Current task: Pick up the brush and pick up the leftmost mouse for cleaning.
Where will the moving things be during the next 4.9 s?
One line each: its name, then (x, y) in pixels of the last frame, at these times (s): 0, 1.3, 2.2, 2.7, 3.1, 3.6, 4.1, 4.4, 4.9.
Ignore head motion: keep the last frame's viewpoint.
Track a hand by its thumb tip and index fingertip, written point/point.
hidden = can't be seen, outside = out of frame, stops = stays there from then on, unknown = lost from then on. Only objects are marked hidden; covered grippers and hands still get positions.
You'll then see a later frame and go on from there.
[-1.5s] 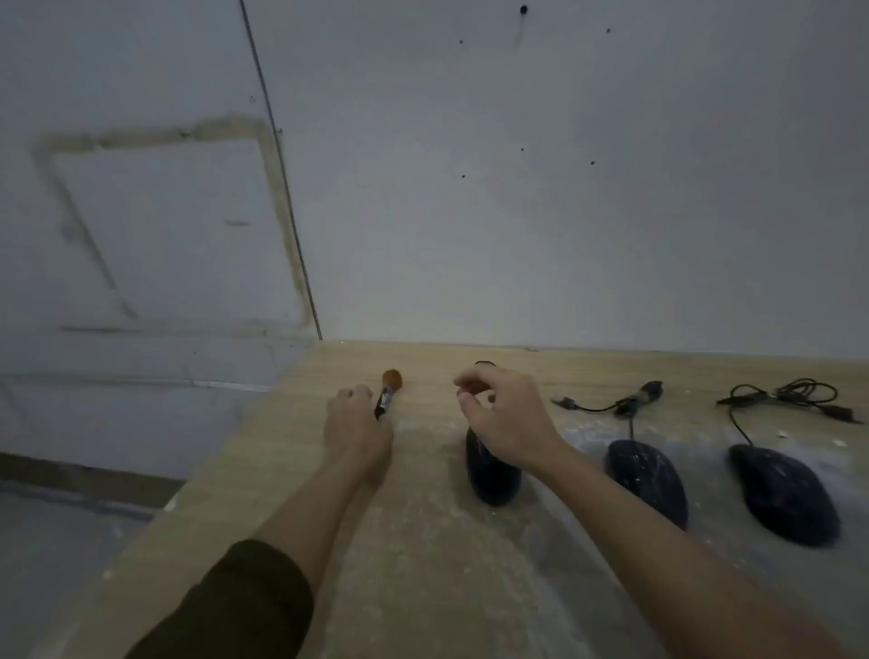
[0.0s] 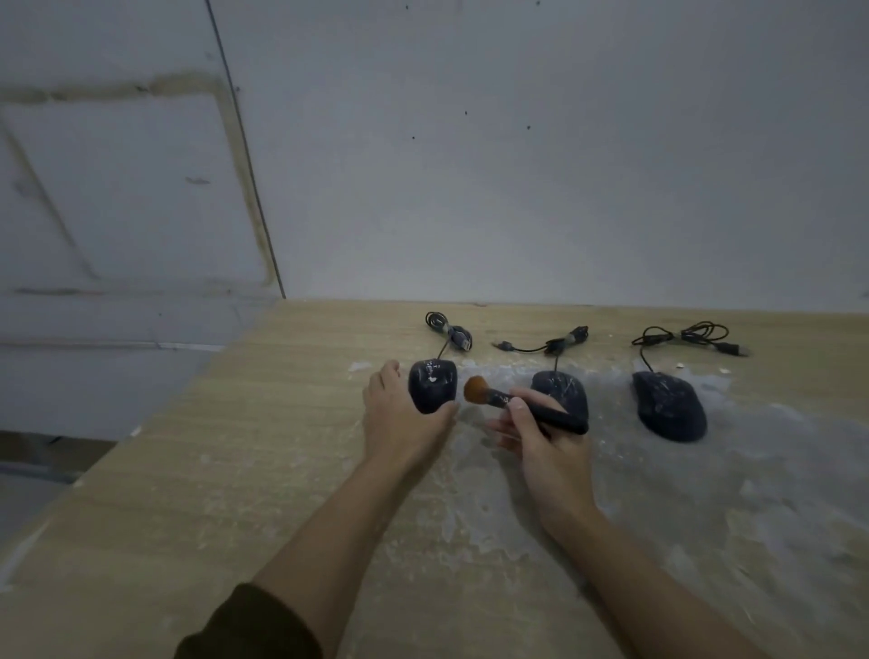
black-handled brush with orange bristles: (525, 406) (473, 336) (491, 317) (502, 310) (502, 320) (481, 348) (511, 302) (511, 310) (509, 329)
black wired mouse with white logo: (432, 390) (424, 380) (429, 374) (435, 372) (435, 373) (426, 373) (433, 370) (438, 373) (414, 365)
left hand: (460, 398)/(398, 358) (448, 395)/(410, 354) (452, 399)/(413, 347) (458, 402)/(423, 344) (457, 399)/(419, 345) (451, 395)/(411, 347) (453, 402)/(414, 343) (456, 407)/(425, 344) (437, 388)/(393, 338)
right hand: (514, 400)/(505, 388) (464, 330)/(461, 337) (482, 309)/(477, 317) (496, 300)/(491, 306) (496, 307)/(487, 319) (475, 328)/(474, 341) (509, 284)/(500, 299) (516, 295)/(503, 309) (509, 316)/(504, 314)

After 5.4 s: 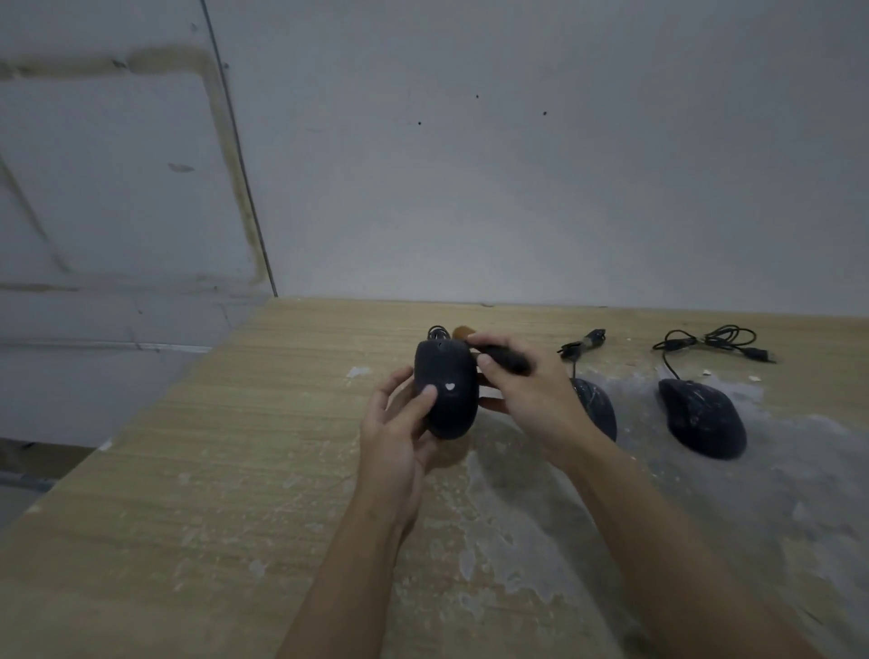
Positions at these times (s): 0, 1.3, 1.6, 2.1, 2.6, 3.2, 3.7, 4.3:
black-handled brush with orange bristles: (492, 352) (497, 317) (472, 339) (494, 331) (495, 333) (473, 348) (464, 339) (457, 358)
black wired mouse with white logo: (447, 387) (445, 389) (449, 392) (443, 388) (427, 381) (423, 383) (417, 384) (416, 386)
left hand: (435, 388)/(423, 363) (449, 414)/(421, 351) (454, 416)/(429, 353) (450, 411)/(421, 352) (432, 404)/(401, 350) (444, 403)/(390, 340) (439, 408)/(380, 334) (439, 410)/(383, 330)
right hand: (479, 355)/(461, 339) (497, 296)/(487, 312) (472, 312)/(462, 326) (491, 308)/(481, 325) (487, 311)/(483, 328) (458, 334)/(456, 346) (447, 328)/(446, 341) (449, 344)/(445, 358)

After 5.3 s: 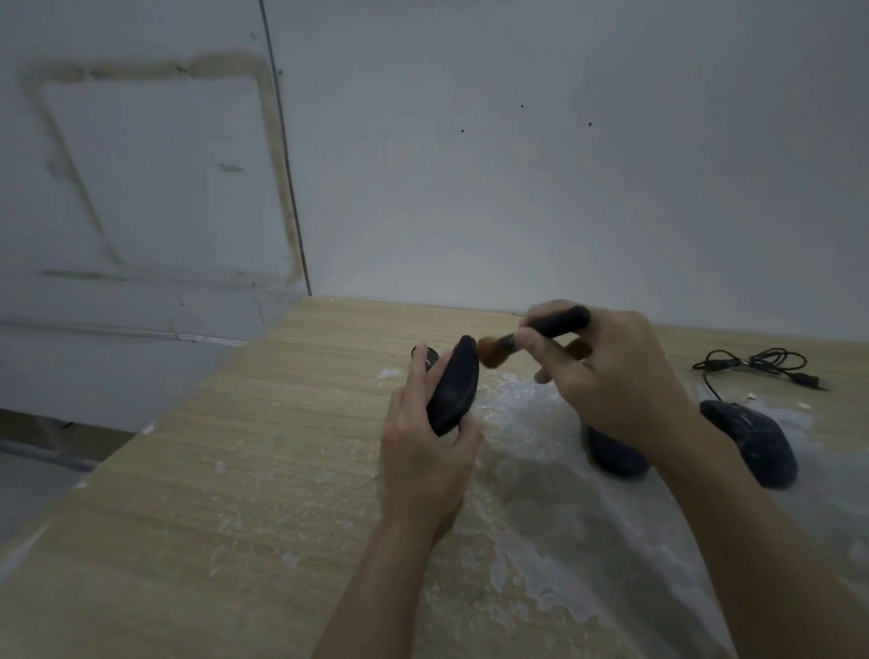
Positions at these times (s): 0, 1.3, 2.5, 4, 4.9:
black-handled brush with orange bristles: (532, 334) (528, 332) (553, 326) (562, 448) (561, 383)
black wired mouse with white logo: (454, 386) (429, 371) (451, 380) (485, 387) (501, 398)
left hand: (471, 413)/(423, 336) (408, 374)/(426, 362) (434, 374)/(450, 367) (488, 386)/(477, 368) (518, 415)/(481, 355)
right hand: (516, 328)/(512, 336) (527, 328)/(507, 327) (562, 308)/(538, 310) (556, 437)/(540, 417) (550, 376)/(539, 376)

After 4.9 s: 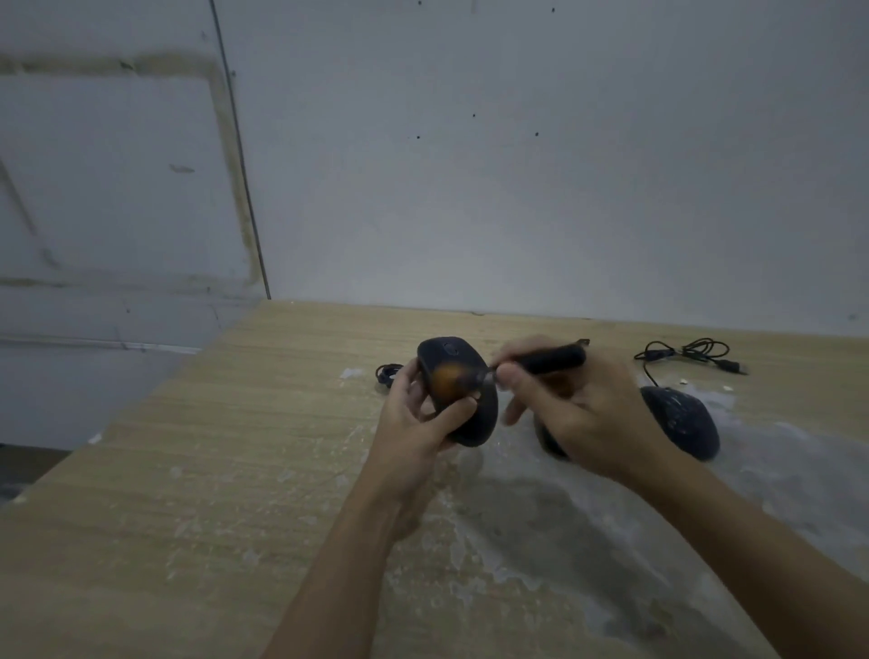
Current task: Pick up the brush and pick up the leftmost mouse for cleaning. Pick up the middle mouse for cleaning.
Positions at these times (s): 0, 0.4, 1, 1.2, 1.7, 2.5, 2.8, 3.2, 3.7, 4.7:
black-handled brush with orange bristles: (508, 368) (489, 342) (496, 330) (487, 343) (507, 350) (620, 369) (619, 375) (618, 362) (617, 339) (592, 389)
black wired mouse with white logo: (459, 390) (455, 389) (397, 383) (404, 400) (414, 407) (473, 387) stops
plain black wired mouse: (550, 439) (550, 439) (550, 439) (550, 439) (550, 439) (550, 439) (563, 413) (559, 409) (534, 398) (520, 388)
left hand: (474, 403)/(439, 349) (473, 408)/(445, 346) (417, 401)/(389, 337) (421, 400)/(385, 345) (423, 422)/(414, 373) (524, 394)/(521, 366) (602, 426)/(542, 363) (531, 392)/(527, 377) (519, 361)/(554, 363) (503, 355)/(539, 356)
right hand: (498, 363)/(488, 364) (482, 333)/(472, 337) (490, 326)/(479, 312) (482, 338)/(474, 324) (504, 344)/(495, 330) (602, 376)/(587, 358) (602, 383)/(590, 366) (600, 366)/(588, 350) (595, 345)/(592, 315) (592, 359)/(575, 378)

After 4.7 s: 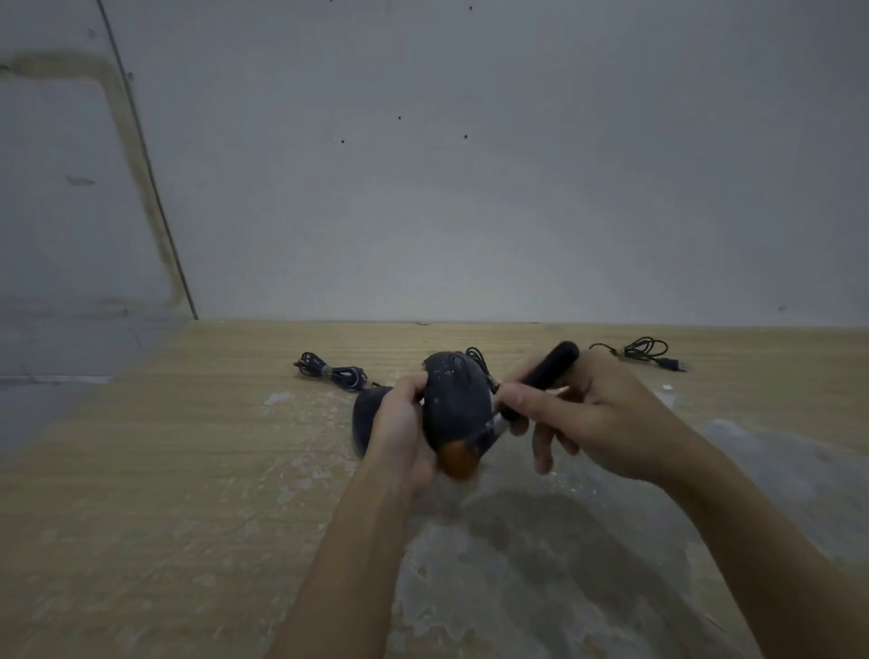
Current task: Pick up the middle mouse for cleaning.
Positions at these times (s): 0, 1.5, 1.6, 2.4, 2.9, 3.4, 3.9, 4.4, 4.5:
black-handled brush with orange bristles: (508, 412) (542, 335) (532, 346) (543, 347) (553, 349) (543, 354) (563, 339) (509, 402) (533, 354)
plain black wired mouse: (456, 405) (459, 414) (458, 411) (449, 408) (436, 400) (433, 410) (444, 417) (460, 408) (462, 409)
left hand: (431, 372)/(470, 370) (435, 374)/(471, 376) (435, 372)/(470, 375) (426, 374)/(470, 374) (414, 368)/(450, 366) (416, 373)/(459, 374) (422, 377)/(463, 375) (438, 371)/(474, 372) (440, 368)/(478, 366)
right hand: (504, 379)/(493, 399) (545, 319)/(526, 332) (531, 328)/(520, 337) (544, 329)/(527, 347) (563, 315)/(536, 343) (550, 329)/(523, 351) (561, 310)/(547, 336) (509, 365)/(491, 387) (527, 338)/(512, 354)

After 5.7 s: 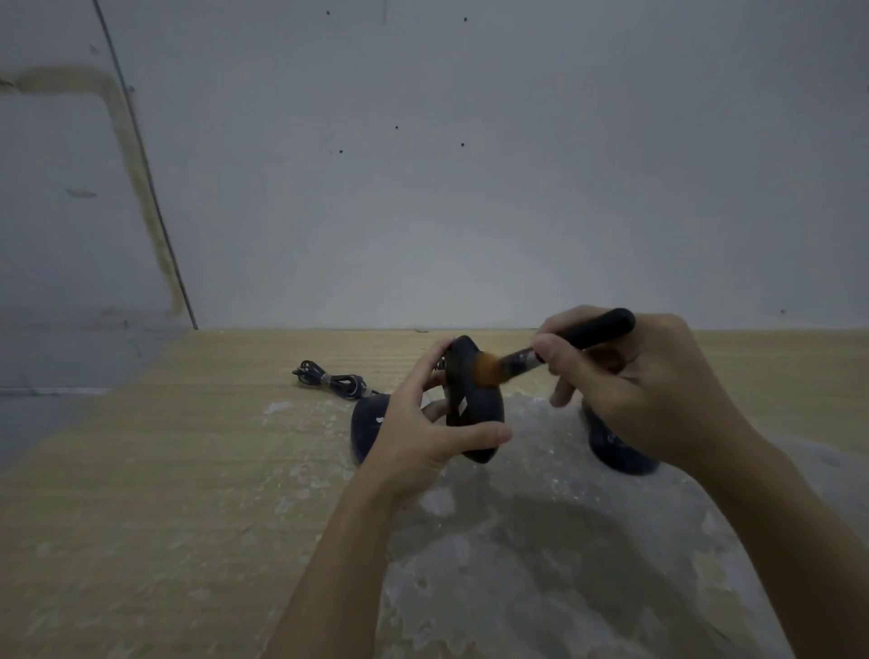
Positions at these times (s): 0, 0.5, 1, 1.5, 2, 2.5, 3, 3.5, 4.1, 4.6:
black-handled brush with orange bristles: (550, 349) (541, 371) (552, 338) (542, 365) (538, 356) (550, 379) (541, 367) (550, 380) (540, 354) (537, 349)
plain black wired mouse: (474, 399) (481, 407) (482, 396) (474, 398) (467, 394) (441, 384) (444, 377) (446, 388) (445, 397) (471, 413)
left hand: (512, 442)/(470, 331) (519, 452)/(480, 337) (505, 403)/(468, 335) (457, 369)/(457, 341) (448, 364)/(446, 333) (415, 360)/(424, 354) (417, 362)/(428, 356) (414, 369)/(438, 361) (424, 357)/(456, 357) (417, 350)/(480, 369)
right hand: (543, 341)/(530, 352) (525, 356)/(516, 370) (542, 324)/(531, 329) (535, 359)/(518, 373) (526, 351)/(513, 355) (544, 357)/(522, 363) (541, 355)/(520, 360) (533, 366)/(529, 374) (525, 347)/(518, 359) (520, 338)/(512, 347)

